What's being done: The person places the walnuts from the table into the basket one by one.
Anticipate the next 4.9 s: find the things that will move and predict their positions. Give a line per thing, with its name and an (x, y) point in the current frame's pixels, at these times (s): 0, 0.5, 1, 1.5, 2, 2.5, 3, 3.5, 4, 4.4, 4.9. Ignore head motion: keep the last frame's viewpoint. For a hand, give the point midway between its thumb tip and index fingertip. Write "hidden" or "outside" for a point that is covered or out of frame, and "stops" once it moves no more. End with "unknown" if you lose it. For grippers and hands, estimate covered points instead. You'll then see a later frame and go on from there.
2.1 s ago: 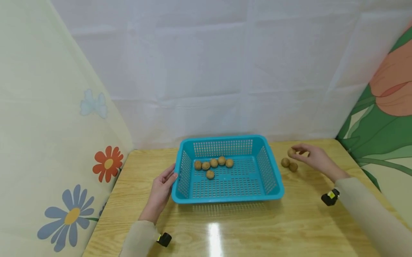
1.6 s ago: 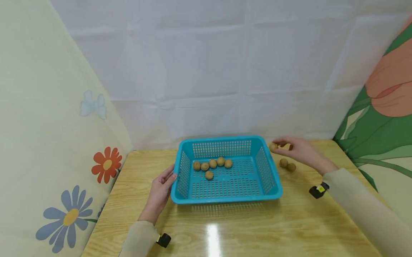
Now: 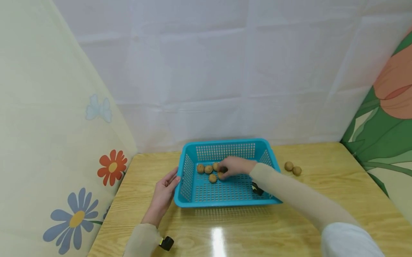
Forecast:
brown walnut: (297, 171) (297, 171) (297, 171) (297, 171) (297, 171) (297, 170) (294, 166) (282, 156) (264, 152) (250, 152) (238, 155)
right hand: (212, 176) (217, 168) (246, 156) (278, 159) (290, 166) (290, 170) (288, 165) (274, 156) (256, 153) (243, 153) (230, 156)

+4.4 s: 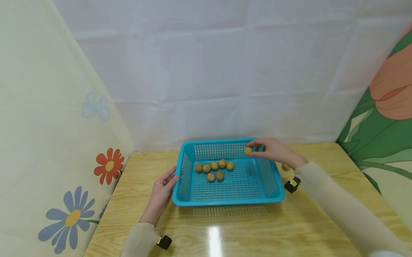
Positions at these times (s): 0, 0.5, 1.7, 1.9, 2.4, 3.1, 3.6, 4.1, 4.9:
brown walnut: (248, 151) (236, 154) (226, 172) stops
right hand: (241, 152) (228, 155) (217, 171) (218, 167) (231, 157) (269, 156) (279, 161) (278, 164) (279, 159)

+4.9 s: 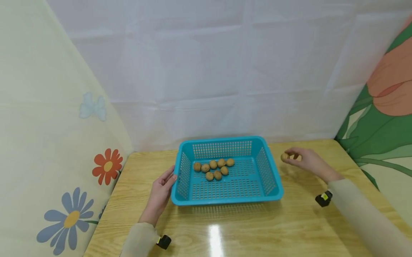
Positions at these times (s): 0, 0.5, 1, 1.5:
brown walnut: (285, 157) (271, 147) (242, 148) (231, 163)
right hand: (277, 157) (262, 148) (235, 149) (224, 163)

